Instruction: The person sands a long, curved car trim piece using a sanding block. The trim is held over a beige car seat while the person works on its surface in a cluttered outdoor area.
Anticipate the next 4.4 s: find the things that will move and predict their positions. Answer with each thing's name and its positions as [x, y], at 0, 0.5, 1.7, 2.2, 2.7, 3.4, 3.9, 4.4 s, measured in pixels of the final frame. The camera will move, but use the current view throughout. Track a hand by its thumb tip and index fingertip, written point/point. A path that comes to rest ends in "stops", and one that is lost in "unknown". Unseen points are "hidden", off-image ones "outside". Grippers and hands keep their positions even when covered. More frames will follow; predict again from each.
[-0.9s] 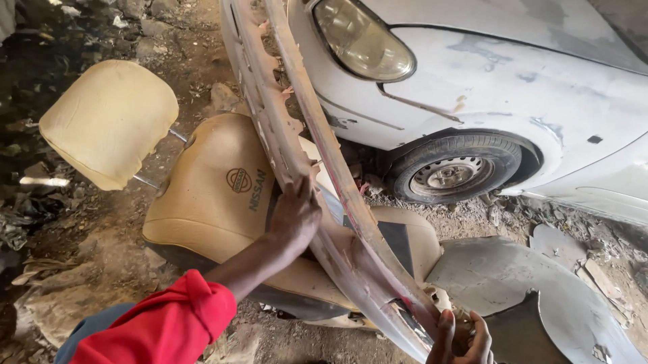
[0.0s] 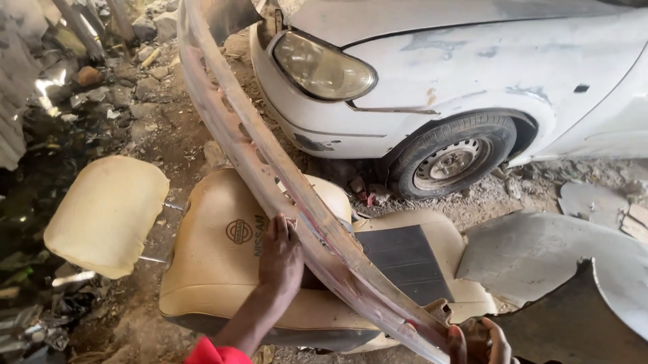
long curved car bumper trim: [322, 246] [326, 246] [322, 243] [327, 249] [325, 249] [327, 247] [332, 258] [333, 248]
small reddish sanding block: [290, 222] [299, 222] [287, 208] [294, 224] [292, 219] [290, 208] [290, 201] [281, 197]
left hand: [286, 245]/[289, 220] [291, 246]/[298, 215] [288, 234]/[291, 203] [286, 241]/[289, 220] [286, 235]/[292, 210] [292, 230]/[290, 202] [283, 226]/[288, 197] [279, 208]/[270, 185]
right hand: [458, 322]/[488, 321] [462, 320]/[492, 319] [460, 323]/[491, 318] [460, 325]/[490, 319] [459, 325]/[489, 319] [460, 325]/[489, 322] [465, 316]/[494, 315] [474, 316]/[494, 309]

